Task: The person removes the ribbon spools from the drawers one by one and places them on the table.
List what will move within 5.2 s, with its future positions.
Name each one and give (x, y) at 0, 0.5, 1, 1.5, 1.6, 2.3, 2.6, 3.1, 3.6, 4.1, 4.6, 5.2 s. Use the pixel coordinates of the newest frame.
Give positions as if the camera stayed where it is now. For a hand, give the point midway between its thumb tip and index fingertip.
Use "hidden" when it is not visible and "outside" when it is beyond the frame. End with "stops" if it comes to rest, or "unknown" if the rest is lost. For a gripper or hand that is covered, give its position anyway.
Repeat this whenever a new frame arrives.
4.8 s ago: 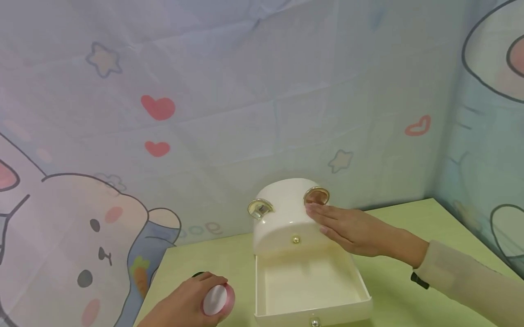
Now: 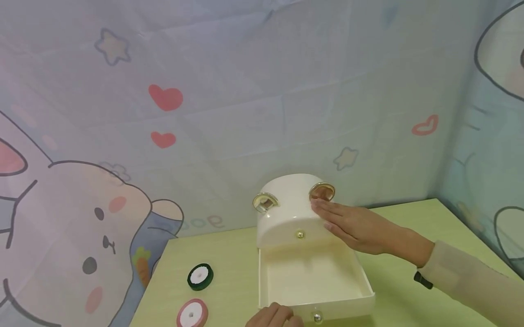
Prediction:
wide white drawer with gold knob: (314, 284) (314, 284) (314, 283) (314, 283) (314, 284) (314, 280) (314, 275) (311, 269) (309, 263) (306, 257) (304, 252) (303, 251)

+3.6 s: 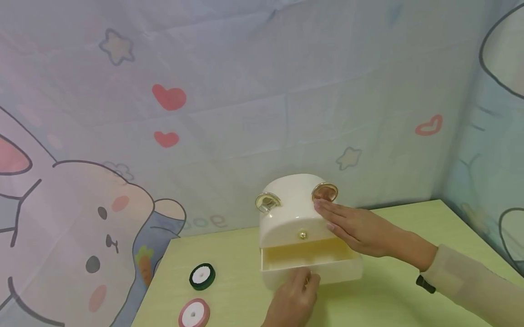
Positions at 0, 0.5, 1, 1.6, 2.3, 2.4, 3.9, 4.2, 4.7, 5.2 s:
wide white drawer with gold knob: (311, 263) (308, 258) (306, 252) stops
left hand: (307, 272) (303, 261) (303, 253) (303, 250) (303, 252) (303, 252) (307, 267) stops

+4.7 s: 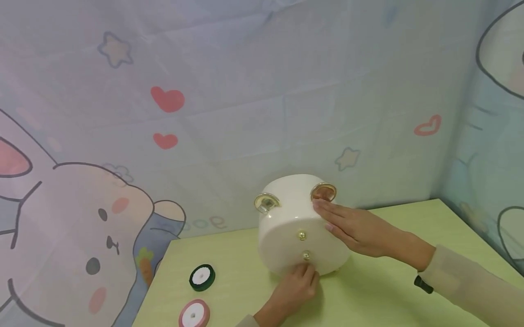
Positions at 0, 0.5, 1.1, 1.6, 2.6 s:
rounded white drawer with gold knob: (310, 268) (310, 267) (309, 268) (309, 272) (314, 284)
left hand: (307, 266) (307, 264) (308, 264) (310, 268) (323, 307)

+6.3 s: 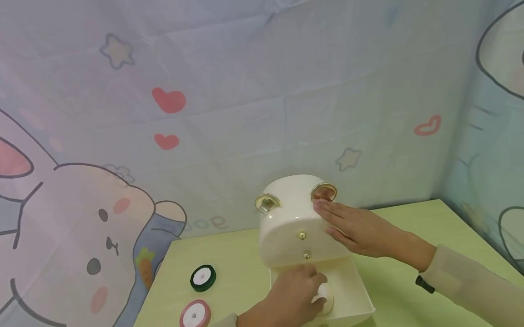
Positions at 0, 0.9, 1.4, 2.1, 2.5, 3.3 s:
left hand: (318, 284) (318, 284) (319, 291) (317, 295) (317, 296) (312, 295)

